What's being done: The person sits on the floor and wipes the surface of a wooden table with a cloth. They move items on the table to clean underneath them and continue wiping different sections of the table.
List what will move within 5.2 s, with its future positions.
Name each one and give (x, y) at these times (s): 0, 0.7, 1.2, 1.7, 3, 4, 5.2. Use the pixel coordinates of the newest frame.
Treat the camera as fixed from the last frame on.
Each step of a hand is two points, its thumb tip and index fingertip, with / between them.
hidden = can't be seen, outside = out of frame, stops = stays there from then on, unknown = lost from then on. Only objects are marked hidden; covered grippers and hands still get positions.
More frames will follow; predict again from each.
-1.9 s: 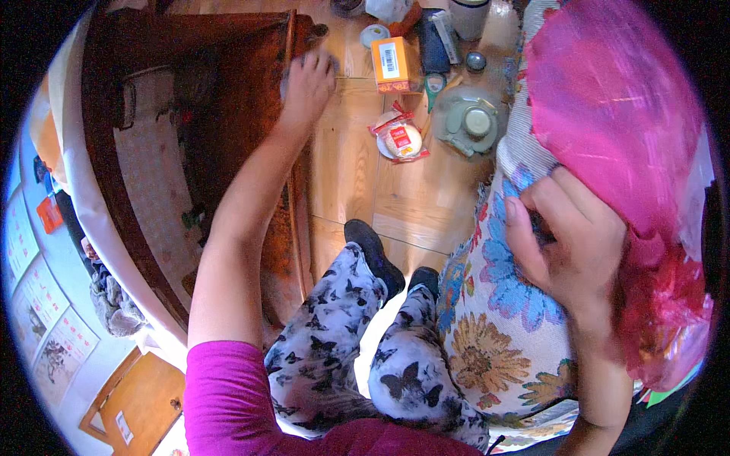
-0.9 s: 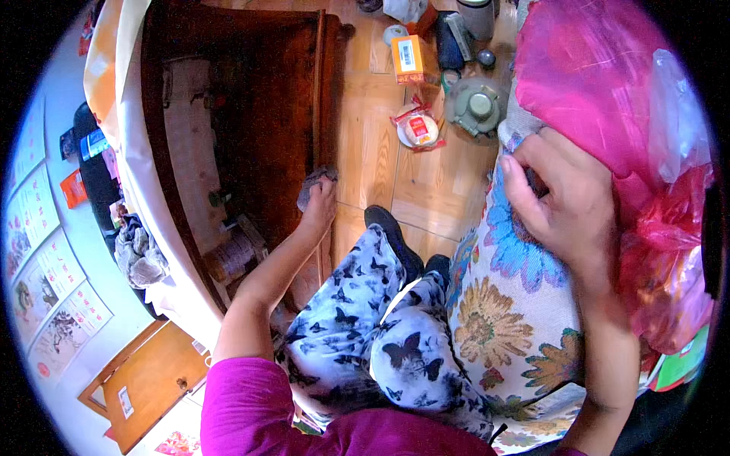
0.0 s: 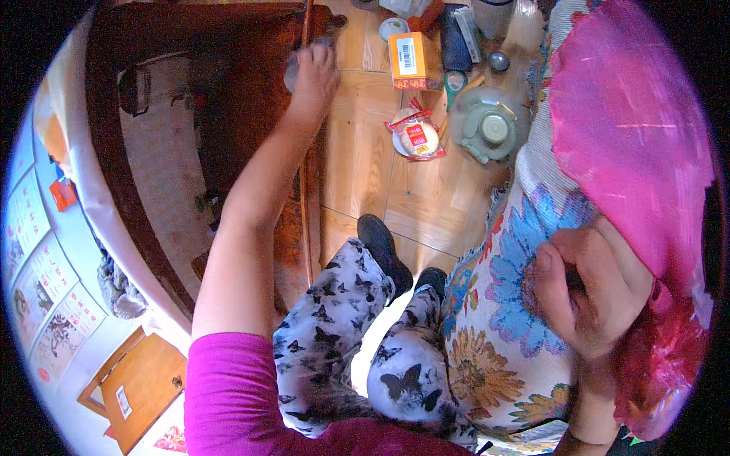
small dark gray rag: (303, 64) (298, 20) (298, 84) (313, 17) (314, 160) (321, 188) (365, 154)
left hand: (326, 80)/(325, 67) (330, 27)/(329, 23) (322, 101)/(318, 94) (328, 23)/(329, 16) (330, 176)/(331, 166) (323, 191)/(316, 174) (180, 305)/(142, 259)
right hand: (558, 243)/(563, 252) (558, 254)/(562, 259) (556, 252)/(559, 258) (560, 296)/(560, 292) (565, 266)/(568, 274) (558, 228)/(566, 240) (362, 139)/(360, 127)

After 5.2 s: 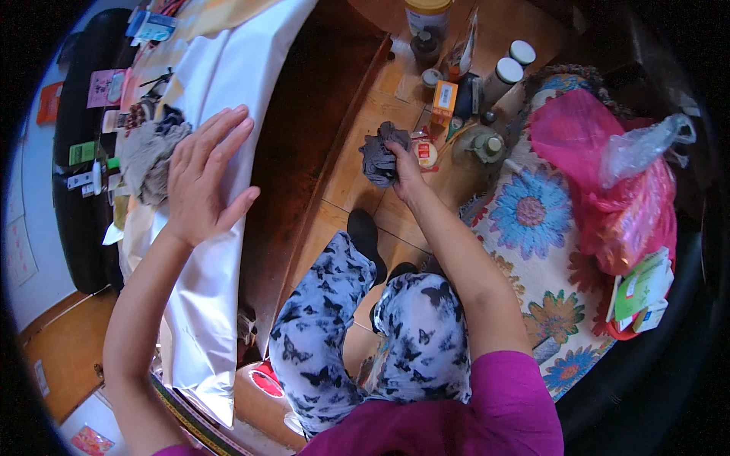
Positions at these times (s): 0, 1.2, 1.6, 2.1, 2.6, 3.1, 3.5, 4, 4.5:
small dark gray rag: (383, 154) (357, 112) (370, 112) (393, 52) (365, 110) (377, 99) (375, 104) (365, 108) (373, 98)
left hand: (256, 185)/(245, 122) (243, 208)/(241, 167) (242, 209)/(240, 169) (245, 207)/(244, 168) (236, 200)/(234, 157) (240, 199)/(240, 158) (241, 199)/(242, 161) (238, 201)/(235, 164) (235, 206)/(231, 168)
right hand: (387, 141)/(384, 135) (360, 107)/(364, 94) (354, 121)/(362, 96) (381, 60)/(392, 53) (360, 110)/(370, 98) (379, 88)/(384, 82) (379, 80)/(382, 82) (373, 85)/(369, 86) (378, 83)/(373, 85)

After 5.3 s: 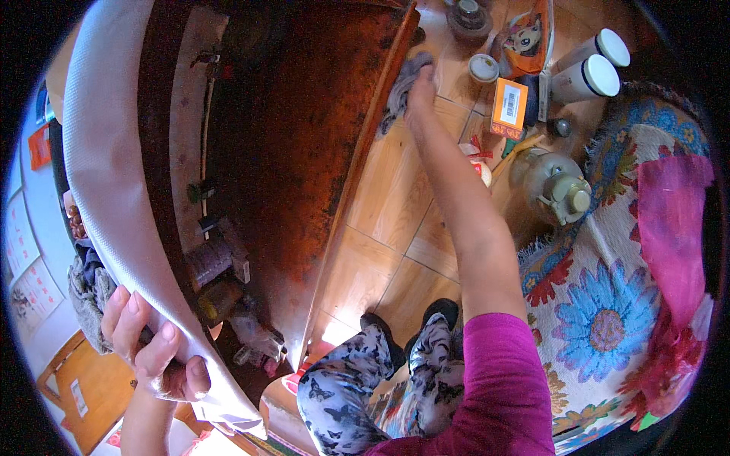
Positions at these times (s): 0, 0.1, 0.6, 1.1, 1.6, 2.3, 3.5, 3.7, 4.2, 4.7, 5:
small dark gray rag: (404, 89) (409, 56) (395, 113) (398, 101) (395, 102) (404, 82) (385, 136) (382, 140) (389, 129) (402, 90) (380, 135)
left hand: (196, 356)/(168, 328) (194, 362)/(166, 335) (196, 360)/(163, 326) (190, 358)/(154, 315) (191, 355)/(156, 315) (188, 365)/(155, 328) (187, 355)/(152, 312) (188, 357)/(152, 313) (190, 355)/(152, 312) (190, 354)/(157, 313) (196, 351)/(162, 310)
right hand: (428, 63)/(415, 61) (420, 36)/(416, 32) (373, 133)/(388, 122) (393, 92)/(401, 91) (394, 90)/(403, 90) (400, 72)/(408, 69) (365, 159)/(369, 150) (364, 161)/(368, 152) (374, 138)/(379, 127) (404, 73)/(415, 70) (361, 155)/(371, 139)

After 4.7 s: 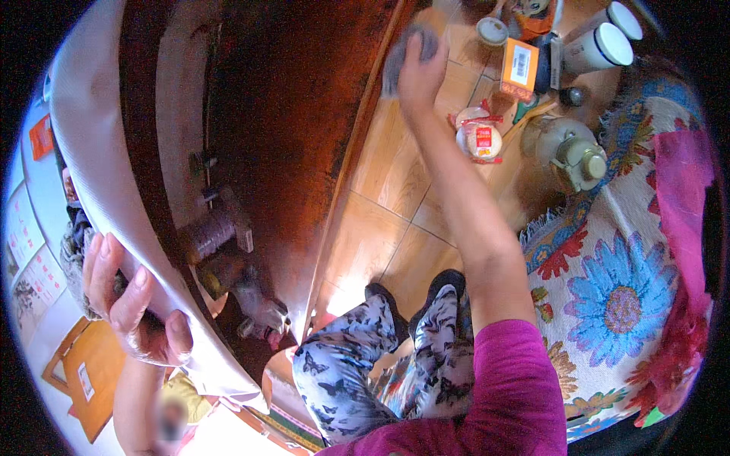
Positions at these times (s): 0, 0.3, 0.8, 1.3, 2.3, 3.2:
small dark gray rag: (407, 55) (384, 99) (413, 36) (378, 119) (394, 134) (367, 188)
left hand: (175, 314)/(140, 268) (180, 311)/(145, 264) (180, 321)/(146, 278) (177, 305)/(147, 261) (220, 292)/(169, 232) (218, 343)/(214, 334)
right hand: (409, 38)/(421, 35) (365, 119)/(376, 103) (425, 5)/outside (375, 115)/(390, 98) (377, 83)/(380, 64) (374, 177)/(382, 156)

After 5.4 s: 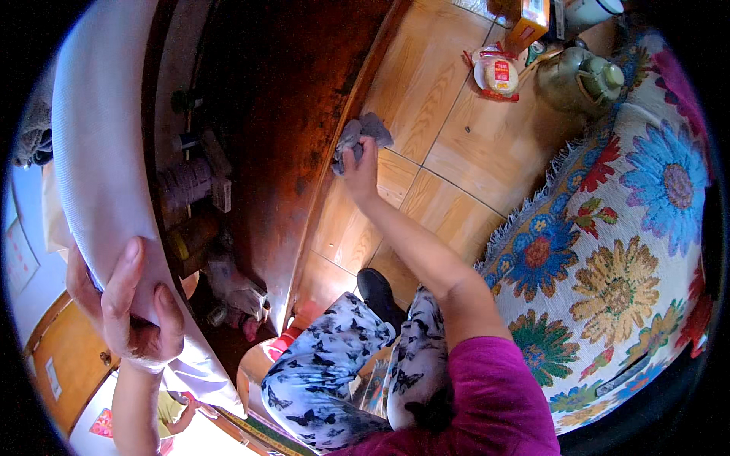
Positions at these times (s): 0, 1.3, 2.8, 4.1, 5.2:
small dark gray rag: (358, 139) (381, 121) (472, 117) outside hidden
left hand: (150, 287)/(132, 246) (149, 296)/(124, 258) (156, 290)/(145, 250) (178, 308)/(171, 287) (182, 303)/(184, 288)
right hand: (350, 144)/(361, 132) (388, 117)/(396, 109) (456, 137)/(466, 119) outside (297, 59)/(297, 32)

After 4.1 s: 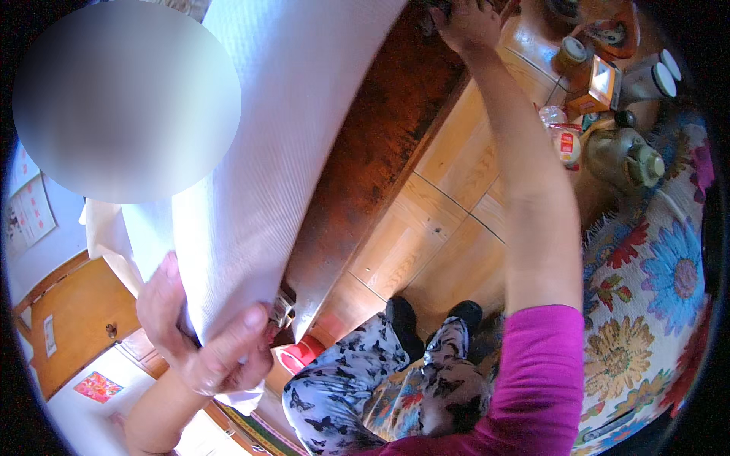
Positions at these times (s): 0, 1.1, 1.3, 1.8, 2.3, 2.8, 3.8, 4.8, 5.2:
small dark gray rag: (439, 14) hidden hidden (440, 65) (423, 109) (350, 217) hidden hidden hidden
left hand: (247, 325)/(253, 313) (255, 324)/(270, 318) (247, 313)/(261, 293) (251, 311)/(263, 290) (238, 302)/(256, 276) (236, 295)/(261, 268) unknown
right hand: (440, 8)/outside (364, 86)/(366, 59) (335, 199)/(326, 183) (439, 93)/(434, 75) (443, 109)/(438, 98) (369, 233)/(359, 221) (364, 186)/(368, 171) (406, 116)/(411, 98) (330, 256)/(330, 222)

